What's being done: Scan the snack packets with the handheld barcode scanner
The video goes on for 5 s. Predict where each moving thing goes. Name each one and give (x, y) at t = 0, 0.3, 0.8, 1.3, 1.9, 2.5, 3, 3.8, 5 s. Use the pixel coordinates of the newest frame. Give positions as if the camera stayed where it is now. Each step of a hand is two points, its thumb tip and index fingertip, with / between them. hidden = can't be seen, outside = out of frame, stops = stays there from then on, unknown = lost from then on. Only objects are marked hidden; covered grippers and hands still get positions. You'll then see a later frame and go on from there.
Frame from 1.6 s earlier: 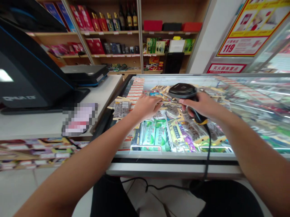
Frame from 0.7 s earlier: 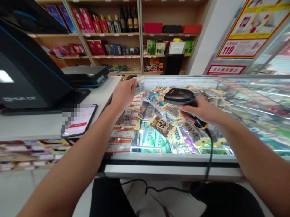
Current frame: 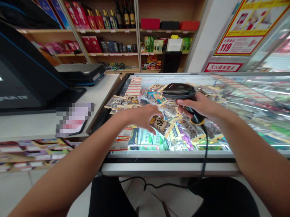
black and yellow barcode scanner: (184, 96) (186, 95) (180, 110) (182, 98) (192, 89) (186, 107) (187, 101) (191, 98) (189, 105)
yellow-edged snack packet: (159, 124) (152, 107) (142, 112) hidden hidden hidden hidden hidden hidden
yellow-edged snack packet: hidden hidden hidden (150, 111) (155, 113) (154, 110) (152, 106) hidden hidden
left hand: (156, 132)/(164, 118) (152, 107)/(144, 111) (141, 110)/(135, 113) unknown
right hand: (175, 102)/(180, 109) (178, 105)/(182, 107) (181, 124)/(181, 118) (179, 110)/(184, 110) (181, 95)/(188, 102) (176, 107)/(185, 116) (178, 100)/(180, 109) (180, 101)/(184, 102) (180, 106)/(188, 114)

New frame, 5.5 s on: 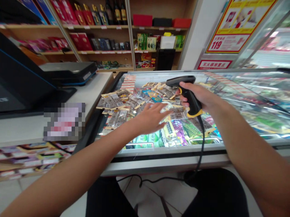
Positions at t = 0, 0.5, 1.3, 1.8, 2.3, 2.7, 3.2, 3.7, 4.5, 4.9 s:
black and yellow barcode scanner: (187, 89) (183, 94) (178, 103) (180, 103) (177, 103) (182, 93) (189, 106) (182, 96) (185, 90) (174, 93)
yellow-edged snack packet: (175, 113) (164, 111) (156, 109) (156, 109) (157, 110) (148, 106) hidden hidden hidden hidden
yellow-edged snack packet: hidden hidden hidden hidden hidden hidden (156, 109) (161, 107) (154, 102) hidden
left hand: (162, 122)/(169, 112) (168, 130)/(165, 111) (174, 133)/(164, 116) (174, 133)/(164, 116) (178, 139)/(166, 116) (168, 125)/(160, 110) (164, 126)/(159, 119) (176, 142)/(173, 120) (166, 120)/(165, 107) (150, 110)/(145, 105)

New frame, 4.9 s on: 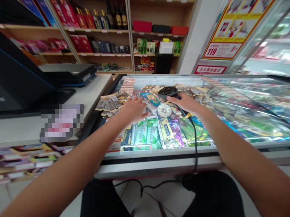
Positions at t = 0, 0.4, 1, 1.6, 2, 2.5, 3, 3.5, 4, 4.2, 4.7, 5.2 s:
black and yellow barcode scanner: (172, 96) (174, 99) (176, 106) (178, 106) (177, 106) (163, 92) (168, 99) (172, 106) (176, 96) (167, 95) (171, 99) (174, 105)
yellow-edged snack packet: hidden (156, 114) (150, 109) (148, 109) (148, 109) hidden hidden hidden hidden hidden hidden hidden
yellow-edged snack packet: hidden hidden hidden hidden hidden (151, 100) (148, 106) (148, 105) (138, 99) hidden hidden hidden
left hand: (149, 113)/(143, 108) (154, 119)/(152, 110) (150, 113)/(142, 104) (148, 113)/(141, 104) (148, 114)/(145, 101) (142, 111)/(143, 106) (148, 118)/(155, 110) (151, 120)/(155, 110) (151, 115)/(147, 106) (148, 112)/(143, 105) (152, 117)/(154, 107) (150, 113)/(148, 104)
right hand: (166, 98)/(170, 103) (167, 96)/(169, 103) (168, 102)/(172, 115) (171, 100)/(176, 113) (170, 100)/(177, 114) (155, 92)/(162, 97) (161, 97)/(165, 105) (164, 103)/(171, 113) (167, 95)/(169, 102) (160, 95)/(165, 102) (166, 93)/(165, 104) (167, 101)/(173, 113)

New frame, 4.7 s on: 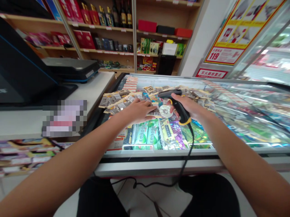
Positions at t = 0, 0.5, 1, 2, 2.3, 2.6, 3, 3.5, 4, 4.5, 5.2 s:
black and yellow barcode scanner: (175, 100) (178, 106) (180, 104) (181, 97) (176, 101) (176, 97) (174, 104) (174, 107) (172, 102) (179, 104) (187, 94)
yellow-edged snack packet: hidden hidden hidden (167, 109) (167, 109) (155, 100) (145, 102) (142, 102) hidden hidden hidden
yellow-edged snack packet: hidden hidden hidden hidden hidden hidden hidden hidden (163, 110) (160, 109) (155, 105)
left hand: (154, 117)/(157, 108) (153, 113)/(151, 104) (153, 113)/(150, 104) (158, 121)/(163, 113) (160, 122)/(164, 115) (157, 100)/(157, 94) (141, 95)/(143, 96) (136, 94)/(139, 95) (149, 108)/(152, 105) (167, 131)/(167, 117) (166, 127)/(164, 112)
right hand: (171, 94)/(169, 105) (172, 102)/(176, 114) (175, 97)/(175, 109) (173, 95)/(174, 100) (170, 96)/(169, 103) (174, 89)/(163, 99) (167, 105)/(170, 111) (168, 108)/(171, 113) (166, 105)/(167, 108) (173, 102)/(175, 109) (179, 94)/(179, 98)

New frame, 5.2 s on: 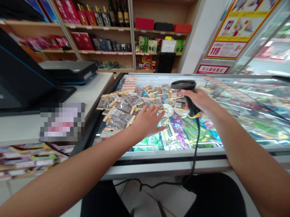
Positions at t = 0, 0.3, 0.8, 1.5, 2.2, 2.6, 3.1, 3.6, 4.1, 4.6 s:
black and yellow barcode scanner: (187, 92) (179, 97) (183, 98) (181, 101) (185, 93) (178, 100) (181, 103) (182, 104) (183, 105) (189, 98)
yellow-edged snack packet: (180, 105) (179, 109) (164, 108) (162, 106) (153, 104) hidden hidden hidden hidden hidden
yellow-edged snack packet: hidden hidden hidden hidden (181, 107) (171, 111) (164, 111) (164, 112) (163, 111) (157, 109)
left hand: (167, 127)/(164, 111) (161, 117)/(153, 105) (168, 128)/(168, 115) (176, 135)/(171, 115) (171, 127)/(162, 109) (167, 126)/(168, 112) (182, 142)/(171, 114) (182, 143)/(171, 116) (183, 143)/(171, 117) (178, 138)/(164, 114)
right hand: (179, 92)/(179, 96) (171, 99)/(176, 104) (176, 93)/(174, 103) (174, 95)/(175, 107) (176, 95)/(177, 100) (171, 97)/(170, 103) (174, 97)/(177, 109) (174, 99)/(178, 112) (174, 100)/(179, 114) (179, 98)/(186, 106)

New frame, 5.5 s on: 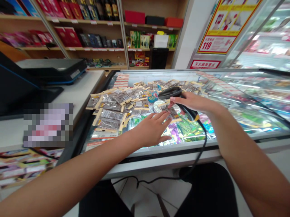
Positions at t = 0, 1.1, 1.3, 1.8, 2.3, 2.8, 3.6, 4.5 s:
black and yellow barcode scanner: (176, 97) (182, 101) (181, 100) (169, 93) (170, 94) (170, 95) (179, 93) (145, 82)
yellow-edged snack packet: (172, 113) (164, 110) (164, 109) (143, 102) hidden hidden hidden hidden
yellow-edged snack packet: hidden hidden hidden hidden hidden (162, 105) (150, 100) hidden
left hand: (171, 138)/(171, 119) (173, 141)/(168, 117) (174, 141)/(168, 118) (157, 118)/(149, 106) (156, 118)/(156, 107) (159, 119)/(161, 108) (160, 118)/(155, 105) (149, 114)/(145, 104)
right hand: (169, 99)/(172, 108) (175, 97)/(183, 112) (173, 96)/(180, 109) (162, 96)/(167, 102) (163, 95)/(165, 102) (164, 96)/(165, 101) (171, 90)/(172, 99) (139, 81)/(144, 88)

